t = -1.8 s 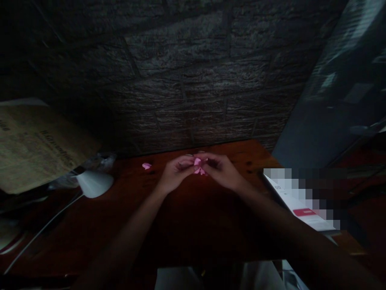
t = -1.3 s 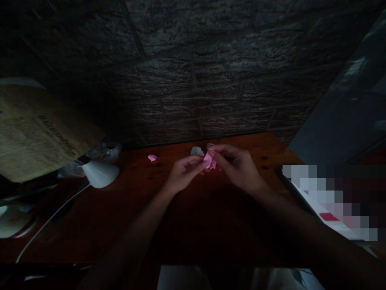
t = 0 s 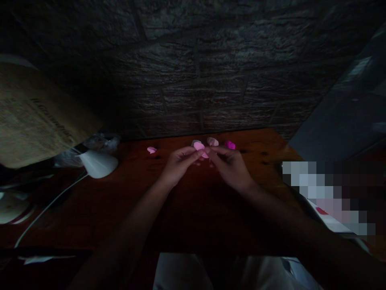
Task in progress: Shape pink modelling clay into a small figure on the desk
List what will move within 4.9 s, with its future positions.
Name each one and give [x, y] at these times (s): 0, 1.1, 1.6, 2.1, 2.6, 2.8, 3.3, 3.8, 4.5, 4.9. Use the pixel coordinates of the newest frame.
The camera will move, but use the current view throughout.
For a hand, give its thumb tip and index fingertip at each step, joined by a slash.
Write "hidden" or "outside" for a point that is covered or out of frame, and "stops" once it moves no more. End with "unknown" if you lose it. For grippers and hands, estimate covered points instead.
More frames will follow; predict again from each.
pink modelling clay piece: [200, 147] [201, 156] [204, 158] [202, 159] [199, 157] [200, 161] [206, 151] stops
right hand: [203, 152]/[199, 153] [201, 156]/[197, 152] [202, 154]/[200, 152] [204, 150]/[202, 156] [202, 157]/[200, 149] [201, 159]/[199, 151] [204, 152]/[204, 149] [207, 148]/[206, 147] [203, 155]/[201, 153] [201, 156]/[199, 155]

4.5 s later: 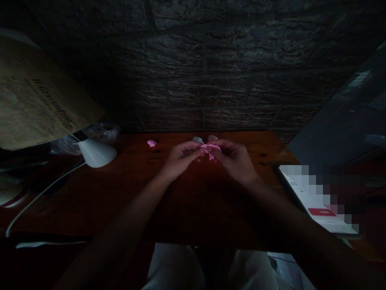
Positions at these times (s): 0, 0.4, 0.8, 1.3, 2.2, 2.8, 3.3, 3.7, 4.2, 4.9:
pink modelling clay piece: [210, 148] [209, 146] [206, 149] [206, 153] [206, 153] [204, 153] [202, 157] [208, 150] [206, 152] [211, 151]
left hand: [207, 150]/[206, 148] [205, 148]/[204, 147] [205, 145]/[202, 142] [206, 148]/[202, 144] [206, 147]/[205, 144] [205, 145]/[204, 146] [206, 146]/[204, 151] [211, 152]/[210, 156] [209, 150]/[208, 156] [212, 156]/[212, 162]

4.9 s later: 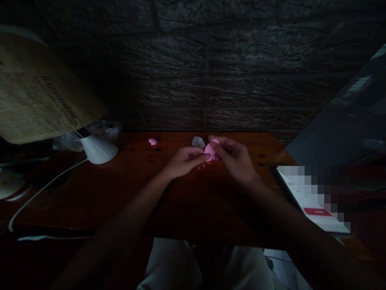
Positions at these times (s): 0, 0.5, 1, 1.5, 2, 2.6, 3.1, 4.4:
pink modelling clay piece: [210, 150] [211, 148] [211, 144] [207, 138] [204, 139] [206, 144] [202, 149] [206, 148]
left hand: [212, 155]/[211, 160] [209, 151]/[207, 155] [209, 151]/[211, 153] [206, 143]/[207, 149] [204, 143]/[204, 147] [203, 143]/[202, 136] [205, 148]/[204, 146] [206, 148]/[207, 144]
right hand: [210, 142]/[206, 142] [206, 148]/[205, 151] [209, 143]/[206, 146] [212, 141]/[211, 140] [208, 144]/[207, 144] [208, 145]/[207, 146] stops

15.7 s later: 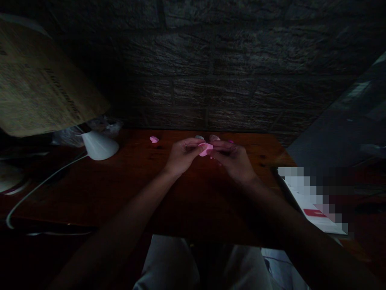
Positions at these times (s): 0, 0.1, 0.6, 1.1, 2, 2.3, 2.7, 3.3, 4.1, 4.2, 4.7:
left hand: [208, 148]/[207, 143] [209, 148]/[208, 143] [208, 148]/[207, 143] [209, 149]/[209, 148] [210, 149]/[207, 147] [210, 149]/[206, 147] [209, 147]/[206, 146] [210, 150]/[208, 147] stops

